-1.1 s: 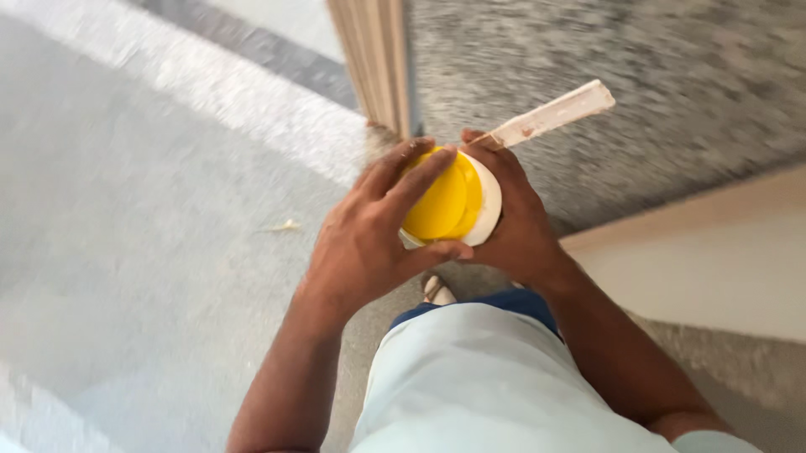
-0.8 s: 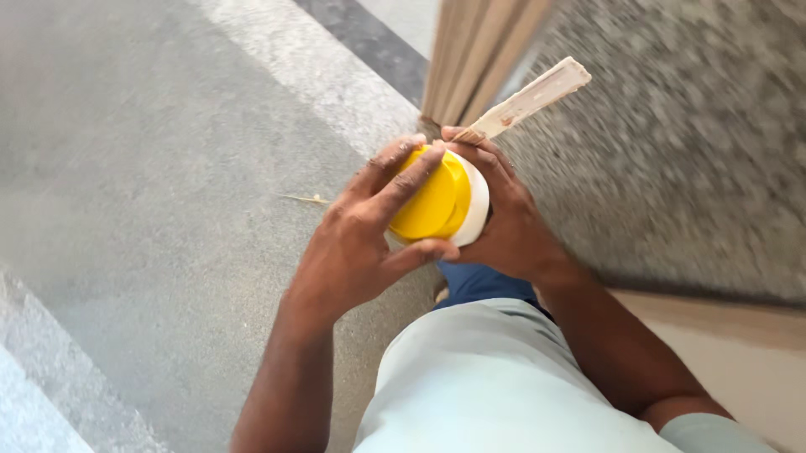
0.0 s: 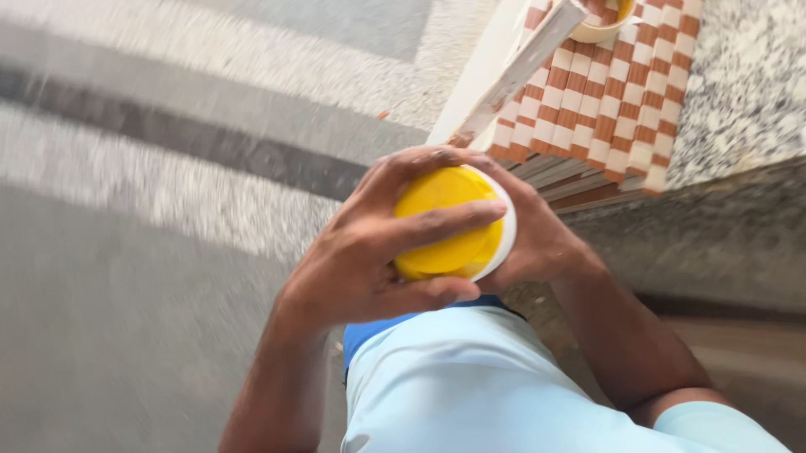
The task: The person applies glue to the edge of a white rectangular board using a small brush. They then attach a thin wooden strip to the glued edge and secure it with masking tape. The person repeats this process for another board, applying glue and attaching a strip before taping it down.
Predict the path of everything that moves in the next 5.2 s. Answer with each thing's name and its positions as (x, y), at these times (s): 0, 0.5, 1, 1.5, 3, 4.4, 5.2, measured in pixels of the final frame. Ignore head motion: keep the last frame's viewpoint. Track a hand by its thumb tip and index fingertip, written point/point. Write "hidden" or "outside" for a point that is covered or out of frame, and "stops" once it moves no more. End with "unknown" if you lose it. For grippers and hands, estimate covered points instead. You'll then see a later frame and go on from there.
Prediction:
white glue jar with yellow lid: (453, 224) (487, 82) (596, 45) (592, 16) (610, 55) (659, 80) (655, 84)
flat wooden glue spreader stick: (516, 73) (647, 59) (749, 219) (629, 102) (702, 65) stops
roll of masking tape: (600, 13) (600, 13) (600, 13) (600, 13) (600, 13) (620, 26) outside
left hand: (478, 308)/(482, 216) (430, 177)/outside (516, 123)/outside (491, 106)/outside (520, 86)/(663, 52) (573, 85)/(677, 5) (497, 0)/outside
right hand: (464, 296)/(437, 165) (450, 181)/(527, 81) (538, 128)/(663, 105) (580, 123)/(590, 113) (520, 73)/(582, 92) (567, 88)/(661, 146) (533, 108)/(557, 126)

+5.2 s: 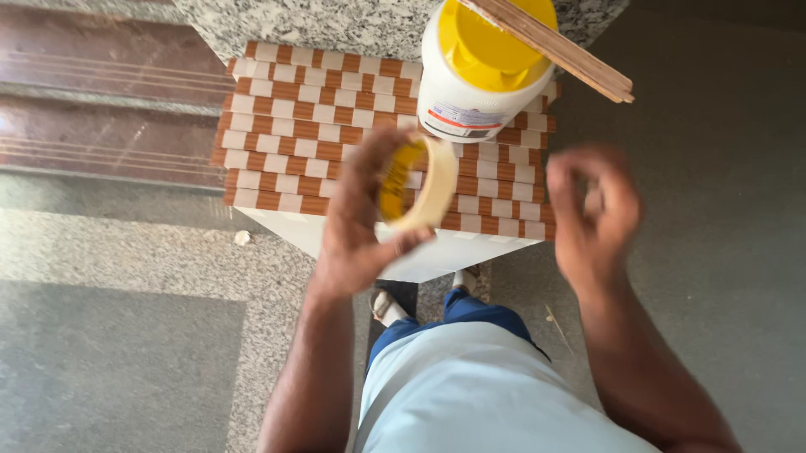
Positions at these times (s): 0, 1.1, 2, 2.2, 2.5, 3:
roll of masking tape: (417, 184) outside outside outside outside outside
left hand: (436, 230)/(386, 128) (804, 178)/outside outside outside outside outside
right hand: (537, 178)/(546, 153) outside outside outside outside outside

